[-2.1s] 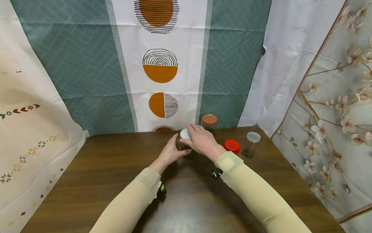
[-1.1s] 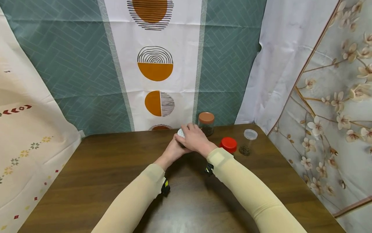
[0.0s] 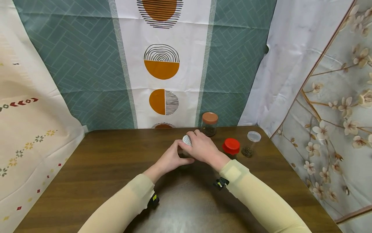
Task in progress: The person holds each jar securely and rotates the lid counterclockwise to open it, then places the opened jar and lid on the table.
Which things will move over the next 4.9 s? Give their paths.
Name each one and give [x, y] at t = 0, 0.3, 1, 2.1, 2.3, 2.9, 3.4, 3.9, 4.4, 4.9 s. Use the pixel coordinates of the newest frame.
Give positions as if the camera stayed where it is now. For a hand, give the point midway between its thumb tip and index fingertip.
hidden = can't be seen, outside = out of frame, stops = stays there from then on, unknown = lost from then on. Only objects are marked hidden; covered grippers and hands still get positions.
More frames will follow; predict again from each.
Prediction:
white patterned lid: [188, 140] [191, 141] [197, 140] [195, 143] stops
left hand: [188, 152] [187, 153] [186, 156] [184, 158] stops
right hand: [182, 139] [185, 140] [191, 137] [189, 140] [188, 140] [189, 142] stops

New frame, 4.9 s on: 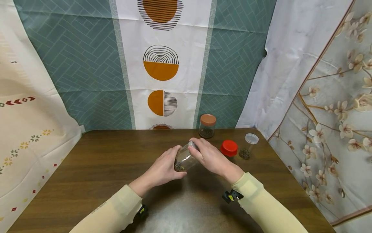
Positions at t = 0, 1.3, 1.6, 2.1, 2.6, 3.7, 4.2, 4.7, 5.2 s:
right hand: [187, 146] [186, 151] [188, 155] [188, 152] [189, 141] [187, 150] [189, 154] [189, 144] [189, 145]

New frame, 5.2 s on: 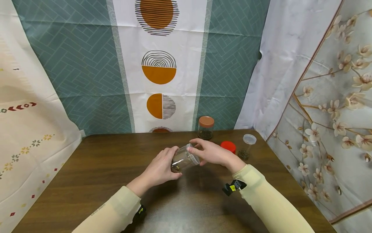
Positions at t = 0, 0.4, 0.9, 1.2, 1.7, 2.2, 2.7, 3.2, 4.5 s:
right hand: [187, 146] [186, 148] [185, 150] [185, 151] [186, 154] [187, 156] [185, 152] [186, 148] [186, 154]

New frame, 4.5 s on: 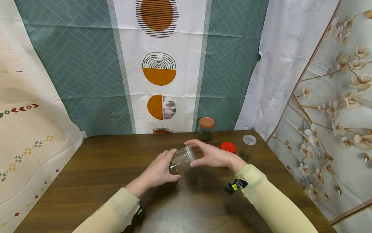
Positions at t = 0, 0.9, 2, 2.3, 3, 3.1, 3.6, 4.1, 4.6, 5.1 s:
clear plastic jar: [181, 161] [181, 161] [183, 162] [183, 162] [182, 161] [182, 161] [182, 161] [180, 159] [177, 157] [172, 153]
left hand: [178, 165] [178, 165] [178, 166] [178, 166] [178, 166] [178, 166] [179, 166] [177, 165] [173, 162] [167, 158]

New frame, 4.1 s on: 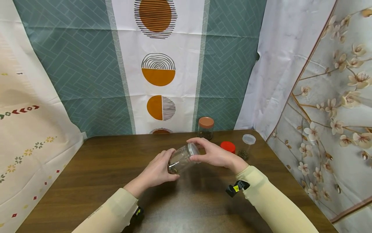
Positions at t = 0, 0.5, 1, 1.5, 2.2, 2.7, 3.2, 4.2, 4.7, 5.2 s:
clear plastic jar: [180, 159] [176, 157] [171, 153] [166, 151] [160, 150] [155, 149] [150, 148] [143, 144] [138, 145] [134, 147]
white patterned lid: [194, 151] [194, 149] [194, 149] [194, 149] [194, 150] [192, 149] [192, 149] [189, 149] [186, 150] [180, 150]
left hand: [176, 165] [172, 161] [166, 158] [162, 157] [157, 155] [152, 154] [147, 153] [141, 149] [135, 149] [132, 150]
right hand: [187, 150] [187, 149] [186, 148] [187, 148] [185, 150] [184, 149] [184, 149] [181, 149] [179, 150] [172, 151]

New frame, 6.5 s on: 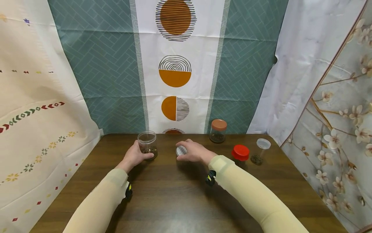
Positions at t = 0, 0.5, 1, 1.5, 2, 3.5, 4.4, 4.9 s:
white patterned lid: [181, 151] [173, 149] [172, 150] [169, 152] [168, 153] [174, 152] stops
left hand: [146, 149] [146, 149] [146, 149] [146, 149] [146, 149] [144, 139] [165, 139] [176, 143]
right hand: [175, 152] [168, 150] [166, 151] [163, 153] [164, 153] [174, 147] [188, 148] [199, 148]

